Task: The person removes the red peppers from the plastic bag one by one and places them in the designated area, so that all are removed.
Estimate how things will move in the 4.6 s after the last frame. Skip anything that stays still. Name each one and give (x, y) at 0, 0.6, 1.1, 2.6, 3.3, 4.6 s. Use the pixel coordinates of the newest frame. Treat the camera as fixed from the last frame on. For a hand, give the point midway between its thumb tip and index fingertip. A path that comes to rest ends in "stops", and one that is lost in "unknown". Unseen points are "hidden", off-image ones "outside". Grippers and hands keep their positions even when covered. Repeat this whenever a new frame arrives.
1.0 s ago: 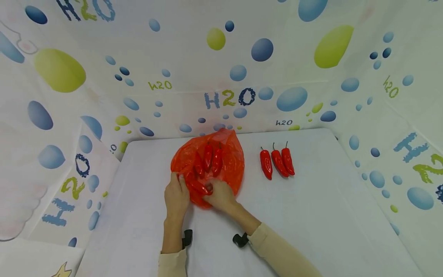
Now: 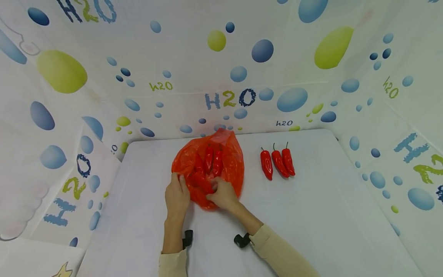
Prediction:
red pepper: (203, 183) (205, 173) (206, 171) (234, 158) (247, 156) (259, 162)
right hand: (202, 190) (204, 182) (205, 179) (231, 165) (242, 163) (252, 168)

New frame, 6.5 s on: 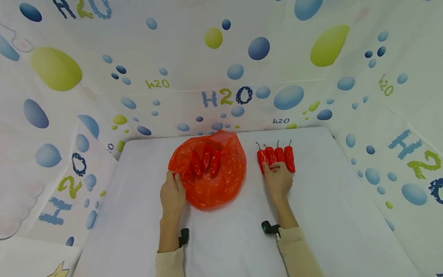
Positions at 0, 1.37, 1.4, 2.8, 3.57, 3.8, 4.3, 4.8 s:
right hand: (263, 166) (209, 169) (209, 169) (210, 166) (211, 171) stops

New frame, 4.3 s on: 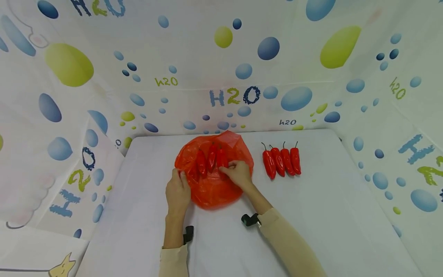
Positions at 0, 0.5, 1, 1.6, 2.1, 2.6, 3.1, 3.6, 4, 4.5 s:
red pepper: (222, 158) (223, 160) (226, 162) (230, 163) (236, 164) (245, 164) (260, 167) (271, 169) (279, 171) (290, 173)
right hand: (218, 167) (219, 168) (222, 171) (226, 172) (233, 171) (240, 173) (255, 174) (266, 176) (272, 179) (284, 180)

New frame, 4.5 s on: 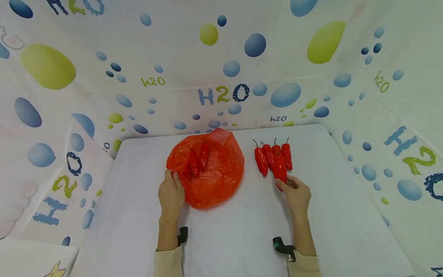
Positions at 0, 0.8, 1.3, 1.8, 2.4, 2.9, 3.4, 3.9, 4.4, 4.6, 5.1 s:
red pepper: (280, 170) (291, 175) (292, 177) (295, 180) (295, 185) (295, 186) stops
right hand: (275, 177) (287, 181) (289, 182) (293, 186) (294, 188) (296, 185) (287, 172) (263, 166) (246, 163) (240, 164) (225, 164)

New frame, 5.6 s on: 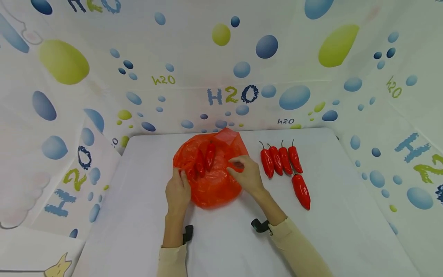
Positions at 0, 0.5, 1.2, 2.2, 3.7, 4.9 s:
right hand: (223, 165) (214, 165) (207, 164) (205, 167) (208, 166) (212, 167)

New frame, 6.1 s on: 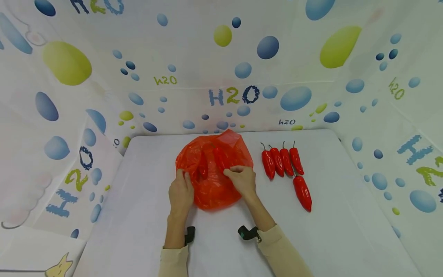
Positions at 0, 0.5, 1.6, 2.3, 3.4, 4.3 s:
red pepper: (222, 161) (226, 162) (245, 171) (263, 174) (286, 181) (291, 184)
right hand: (221, 169) (226, 172) (245, 181) (261, 185) (283, 191) (288, 196)

